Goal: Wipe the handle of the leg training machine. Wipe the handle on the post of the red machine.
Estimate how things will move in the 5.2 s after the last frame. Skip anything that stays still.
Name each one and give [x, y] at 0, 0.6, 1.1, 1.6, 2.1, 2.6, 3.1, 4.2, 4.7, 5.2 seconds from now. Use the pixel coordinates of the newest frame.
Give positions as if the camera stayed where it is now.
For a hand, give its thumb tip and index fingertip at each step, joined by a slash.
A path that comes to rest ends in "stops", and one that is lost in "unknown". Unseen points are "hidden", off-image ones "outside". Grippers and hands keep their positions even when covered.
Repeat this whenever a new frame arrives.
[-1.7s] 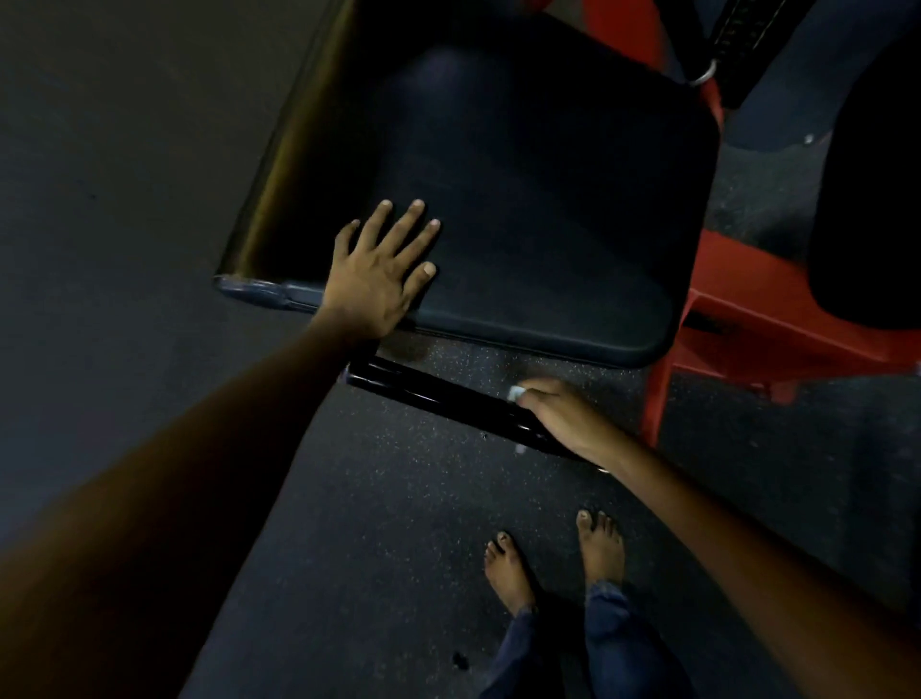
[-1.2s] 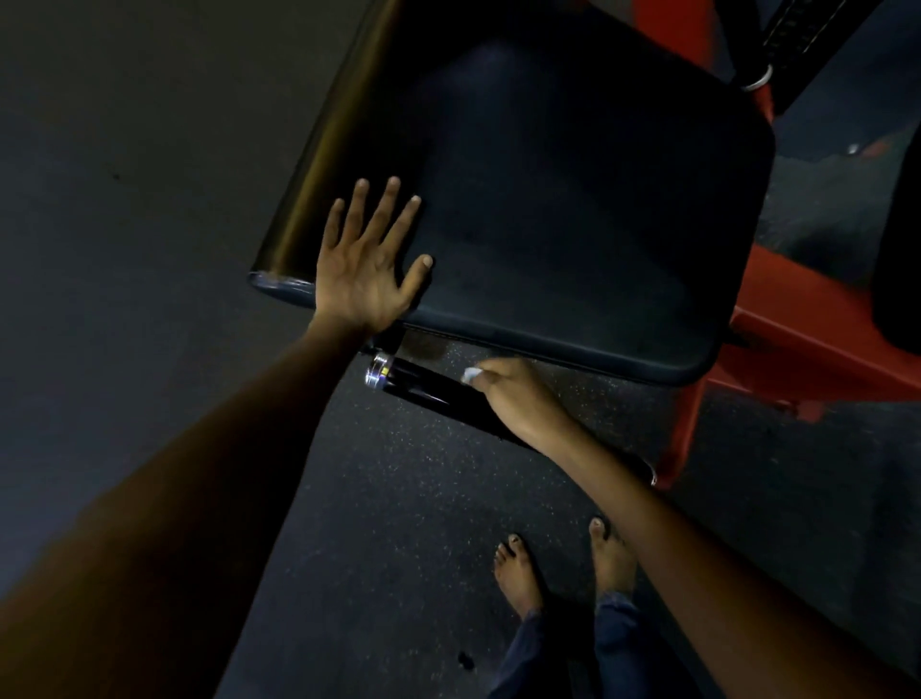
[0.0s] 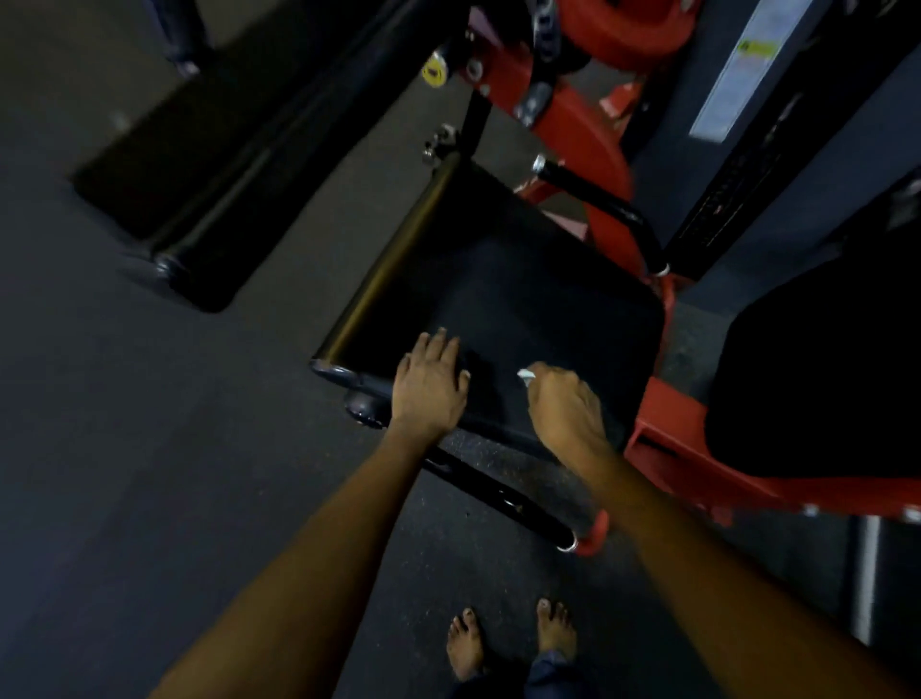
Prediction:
small white wipe: [525, 376] [627, 256] [364, 147] outside outside hidden hidden hidden hidden hidden
left hand: [463, 369]/[454, 332] [451, 308]/[406, 252] [70, 287]/[6, 234] unknown
right hand: [538, 377]/[529, 370] [660, 224]/[654, 281] [366, 79]/[387, 150] outside unknown

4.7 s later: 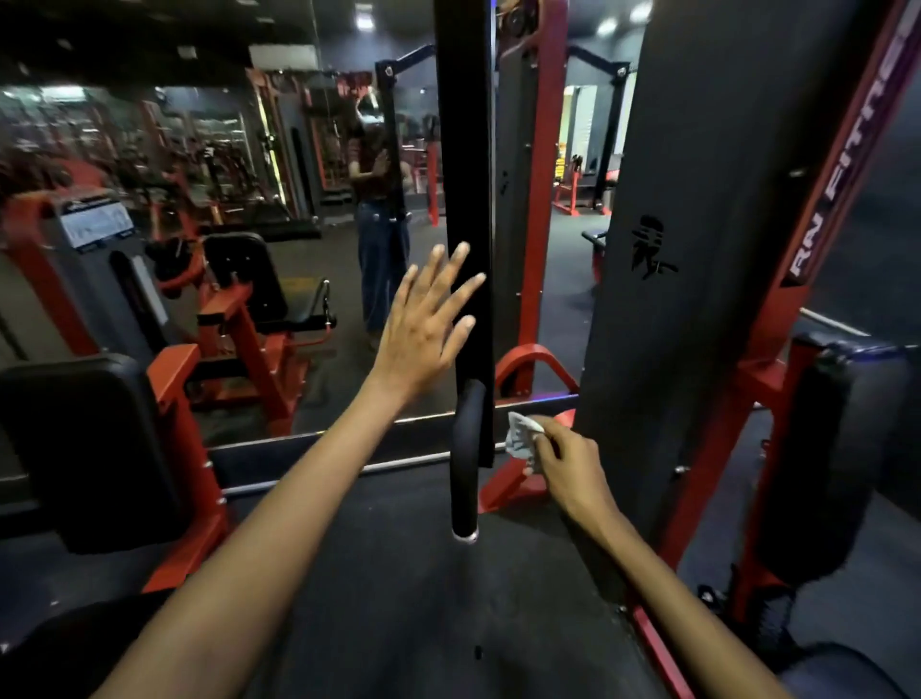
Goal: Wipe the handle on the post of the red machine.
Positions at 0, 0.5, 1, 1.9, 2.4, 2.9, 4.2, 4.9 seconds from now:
small white wipe: [522, 438] [463, 395] [465, 393] [462, 391] [480, 415] [483, 419] [451, 447] [445, 426]
left hand: [465, 313]/[473, 271] [489, 276]/[503, 236] [481, 271]/[498, 237] [484, 280]/[494, 237] [493, 286]/[473, 233] [488, 289]/[468, 238] [482, 292]/[463, 244] [486, 298]/[458, 251]
right hand: [542, 438]/[519, 418] [478, 424]/[461, 391] [461, 445]/[453, 440] [471, 414]/[462, 385] [476, 427]/[456, 433] [474, 417]/[464, 414] [463, 476]/[446, 451] [441, 440]/[445, 439]

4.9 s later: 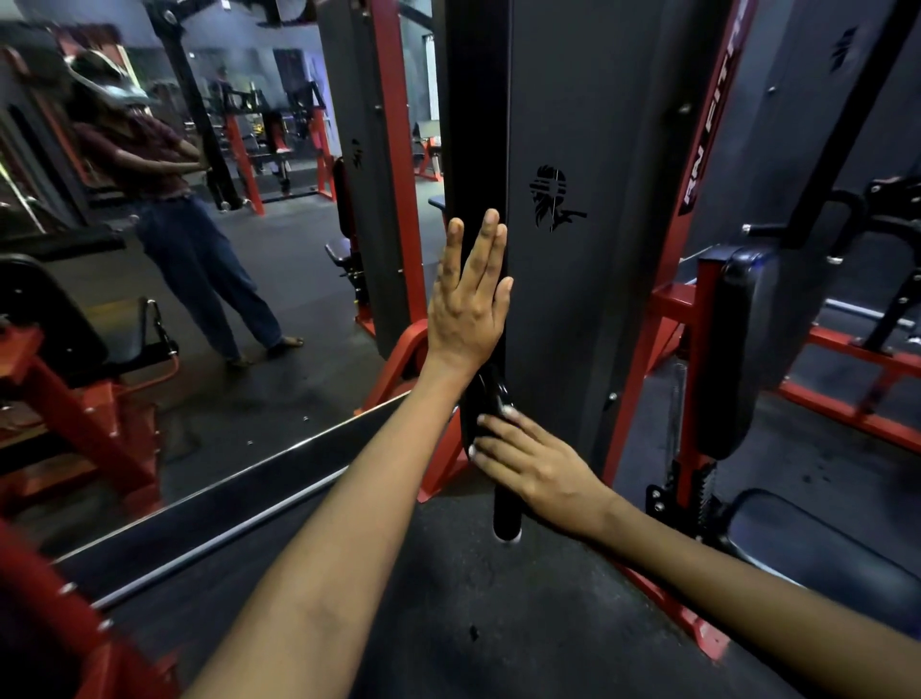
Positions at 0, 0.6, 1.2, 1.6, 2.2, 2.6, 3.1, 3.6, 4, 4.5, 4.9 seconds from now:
small white wipe: [489, 432] [495, 479] [528, 501] [524, 514] [507, 521] [516, 504] [502, 538] [566, 465] [476, 442] [477, 405] [490, 402]
left hand: [504, 271]/[488, 216] [504, 276]/[477, 226] [494, 281]/[479, 237] [493, 281]/[480, 235] [492, 284]/[479, 236] [490, 283]/[477, 237] [487, 285]/[471, 236] [488, 287]/[477, 239] [484, 303]/[488, 250] [479, 309]/[488, 256] [460, 361]/[460, 310]
right hand: [498, 450]/[487, 446] [501, 522]/[499, 513] [533, 520]/[506, 472] [524, 528]/[498, 499] [516, 578]/[514, 493] [517, 532]/[529, 469] [498, 510]/[476, 512] [560, 464]/[549, 462] [496, 464]/[473, 453] [491, 440]/[472, 431] [512, 418]/[493, 382]

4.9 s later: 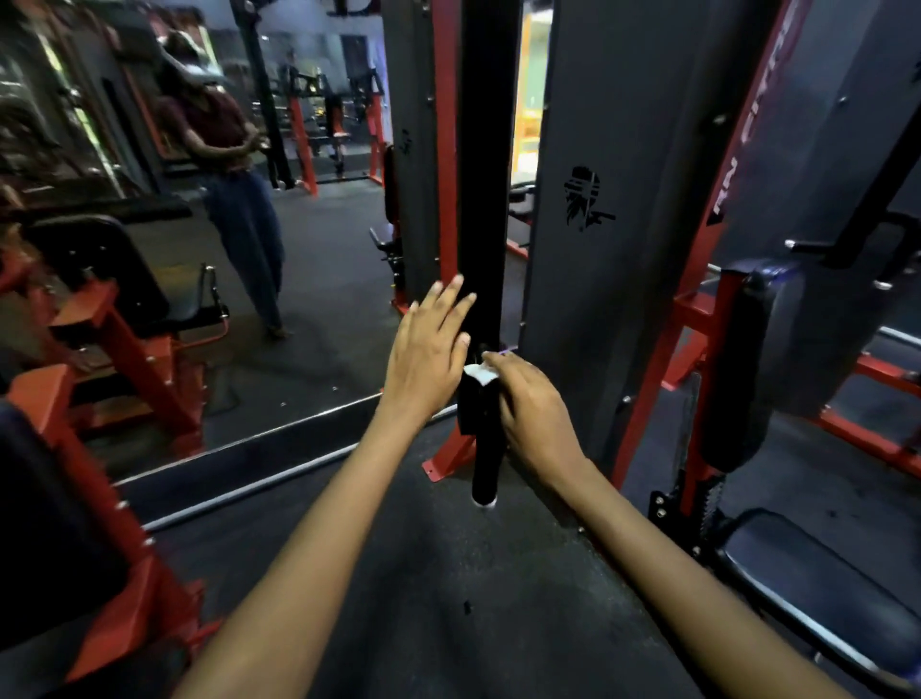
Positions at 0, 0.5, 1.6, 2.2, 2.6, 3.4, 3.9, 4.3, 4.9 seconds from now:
small white wipe: [482, 373] [411, 428] [320, 348] [387, 274] [455, 268] [497, 318] [475, 354] [469, 342] [442, 362]
left hand: [461, 335]/[466, 292] [354, 462]/[343, 457] [269, 366]/[261, 358] [354, 286]/[353, 282] [423, 270]/[433, 271] [500, 315]/[521, 317] [477, 278]/[462, 233] [459, 278]/[456, 235] [452, 287]/[461, 225]
right hand: [499, 389]/[487, 357] [427, 421]/[421, 419] [333, 342]/[336, 344] [390, 273]/[396, 278] [456, 268]/[461, 273] [485, 323]/[490, 327] [459, 356]/[478, 354] [469, 333]/[474, 351] [439, 363]/[449, 363]

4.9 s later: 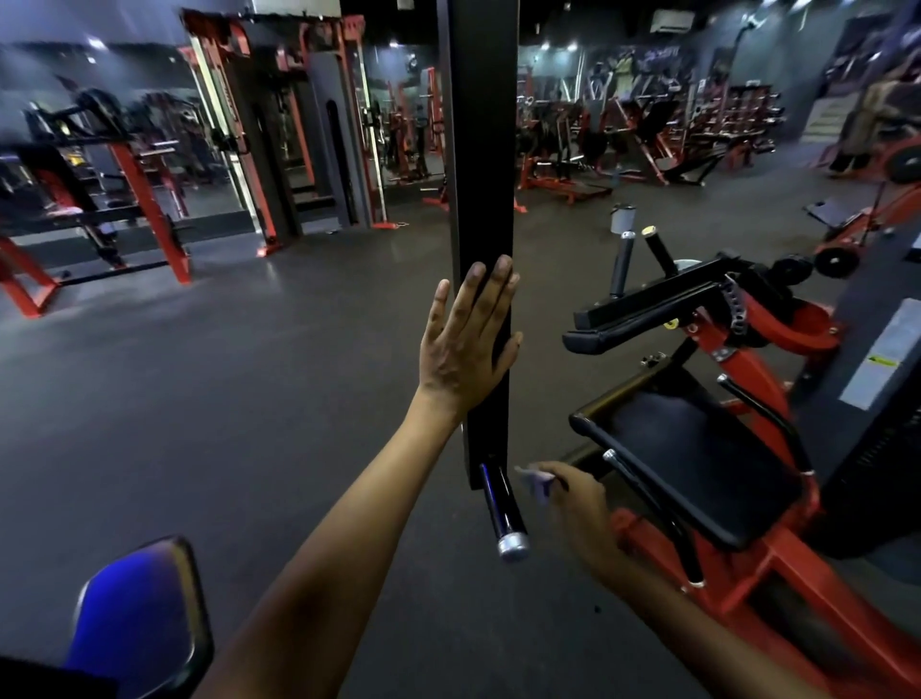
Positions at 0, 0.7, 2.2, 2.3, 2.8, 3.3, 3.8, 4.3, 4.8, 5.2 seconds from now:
small white wipe: [537, 481] [491, 566] [487, 540] [524, 493] [517, 499] [471, 522] [475, 541] [473, 485] [453, 471] [492, 513]
left hand: [513, 327]/[507, 270] [497, 333]/[492, 275] [506, 334]/[498, 277] [505, 335]/[497, 276] [505, 336]/[497, 277] [499, 336]/[491, 278] [503, 338]/[493, 280] [499, 338]/[488, 281] [494, 339]/[485, 283] [502, 339]/[492, 284]
right hand: [539, 472]/[527, 485] [478, 487]/[487, 533] [511, 540]/[499, 550] [549, 496]/[523, 486] [525, 504]/[504, 509] [496, 489]/[472, 504] [489, 507]/[468, 531] [491, 485]/[462, 470] [470, 514]/[466, 515] [508, 509]/[489, 516]

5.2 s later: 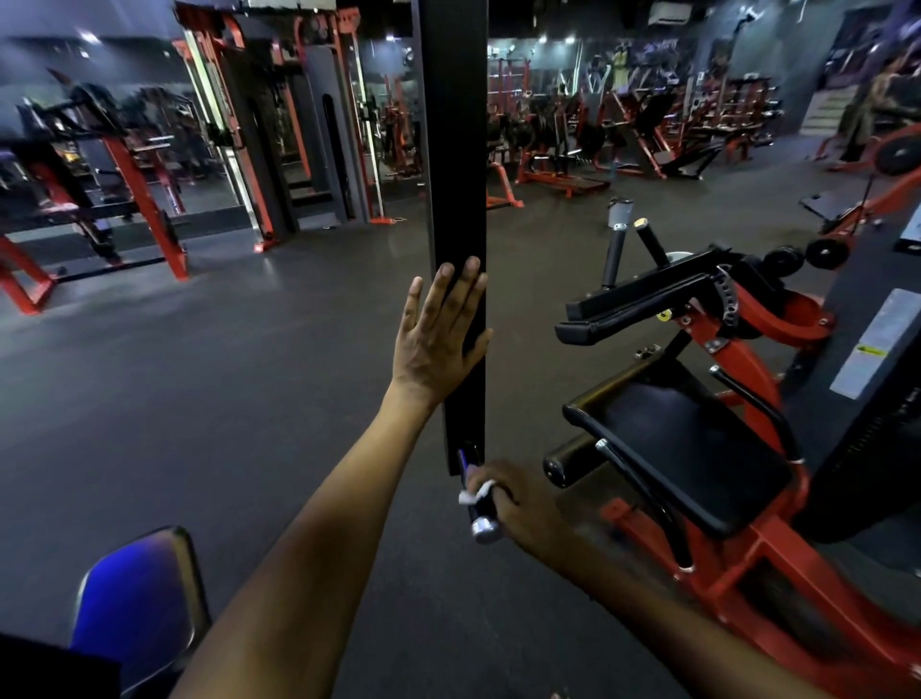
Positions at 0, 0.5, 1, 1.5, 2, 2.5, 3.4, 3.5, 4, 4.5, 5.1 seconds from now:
small white wipe: [478, 494] [494, 471] [491, 549] [463, 514] [457, 493] [557, 401] [606, 365] [596, 355] [505, 289] [398, 259] [252, 257]
left hand: [486, 325]/[474, 270] [484, 325]/[472, 269] [482, 327]/[469, 271] [481, 327]/[466, 271] [481, 329]/[468, 274] [526, 349]/[533, 313] [567, 373]/[542, 375] [561, 363]/[536, 364] [484, 300]/[468, 307] [383, 265]/[368, 273] [238, 265]/[226, 276]
right hand: [493, 491]/[474, 496] [499, 475]/[484, 483] [491, 500]/[480, 516] [473, 523]/[470, 519] [474, 528]/[469, 544] [570, 408]/[550, 397] [616, 355]/[610, 359] [602, 346]/[598, 352] [508, 283]/[509, 290] [401, 254]/[402, 261] [259, 253]/[261, 261]

